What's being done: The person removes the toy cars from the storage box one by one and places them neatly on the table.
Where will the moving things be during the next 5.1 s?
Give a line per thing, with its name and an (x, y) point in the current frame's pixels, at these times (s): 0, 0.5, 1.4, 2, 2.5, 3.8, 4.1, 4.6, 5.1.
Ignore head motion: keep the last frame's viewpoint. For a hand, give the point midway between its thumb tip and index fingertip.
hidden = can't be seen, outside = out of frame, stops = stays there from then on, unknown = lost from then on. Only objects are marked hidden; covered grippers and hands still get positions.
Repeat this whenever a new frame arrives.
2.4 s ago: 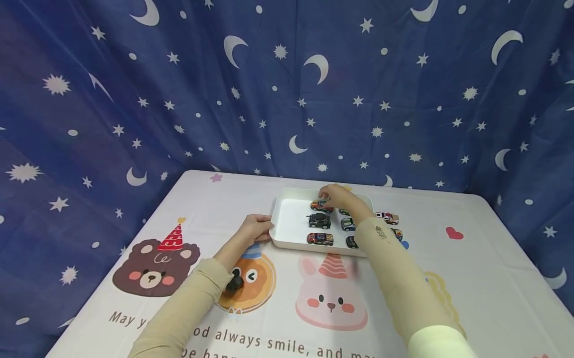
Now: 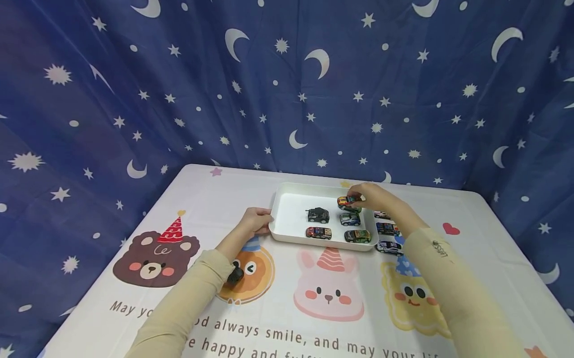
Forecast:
orange toy car: (350, 202) (375, 204) (409, 215) stops
right hand: (348, 204) (374, 206) (408, 218) (415, 218) (412, 217) (417, 216) (410, 215) (395, 212) (378, 212)

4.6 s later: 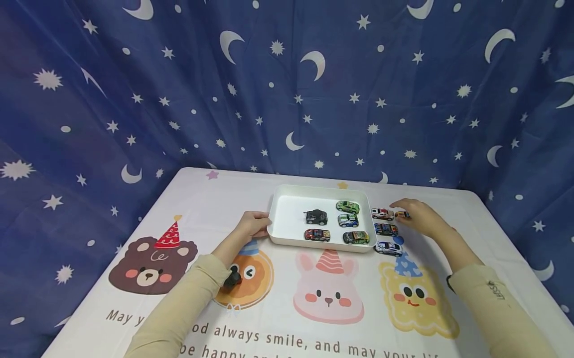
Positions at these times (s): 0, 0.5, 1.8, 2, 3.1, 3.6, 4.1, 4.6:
black toy armored car: (317, 217) (317, 217) (317, 217) (317, 217) (315, 215) (315, 213) (322, 213) (336, 210)
right hand: (392, 213) (376, 213) (328, 208) (321, 206) (313, 218) (315, 216) (320, 215) (334, 212)

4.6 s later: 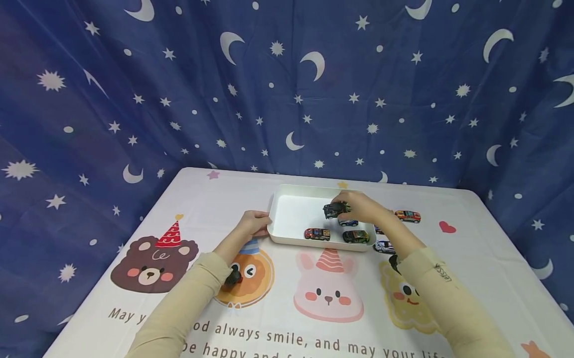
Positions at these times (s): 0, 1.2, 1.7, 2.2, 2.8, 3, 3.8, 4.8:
black toy armored car: (335, 209) (389, 220) (408, 222) (413, 225) stops
right hand: (334, 211) (389, 221) (407, 224) (412, 226) (413, 230) (414, 231) (413, 227) (395, 217)

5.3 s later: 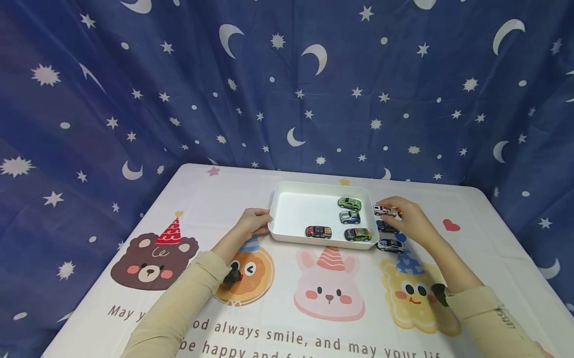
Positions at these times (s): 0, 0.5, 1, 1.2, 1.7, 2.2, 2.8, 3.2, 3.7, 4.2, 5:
red toy race car: (318, 232) (318, 232) (318, 232) (318, 232) (318, 231) (320, 231) (335, 228) (352, 231) (361, 235) (401, 238) (420, 248)
right hand: (378, 210) (348, 212) (321, 215) (316, 218) (318, 232) (320, 232) (335, 227) (352, 230) (371, 233) (402, 238) (420, 249)

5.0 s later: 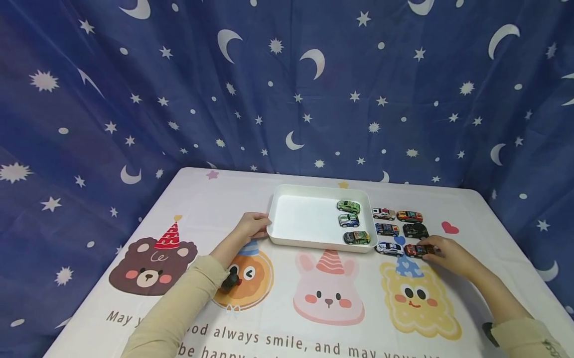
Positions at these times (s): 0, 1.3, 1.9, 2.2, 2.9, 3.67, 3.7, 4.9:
right hand: (419, 251) (418, 246) (392, 223) (382, 214) (359, 198) (344, 203) stops

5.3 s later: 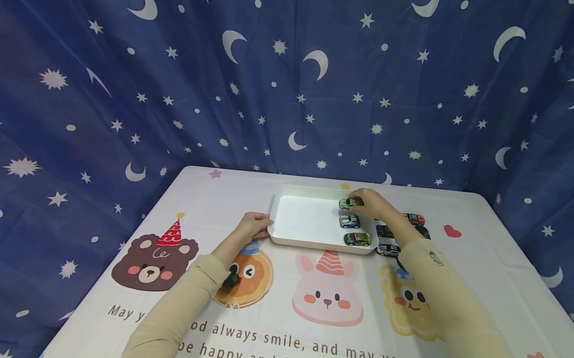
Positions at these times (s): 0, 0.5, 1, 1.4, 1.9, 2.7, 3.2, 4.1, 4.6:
green toy car: (351, 203) (368, 208) (386, 214) (400, 218) (424, 222) (446, 225) stops
right hand: (348, 204) (366, 209) (382, 216) (395, 221) (419, 224) (443, 226) stops

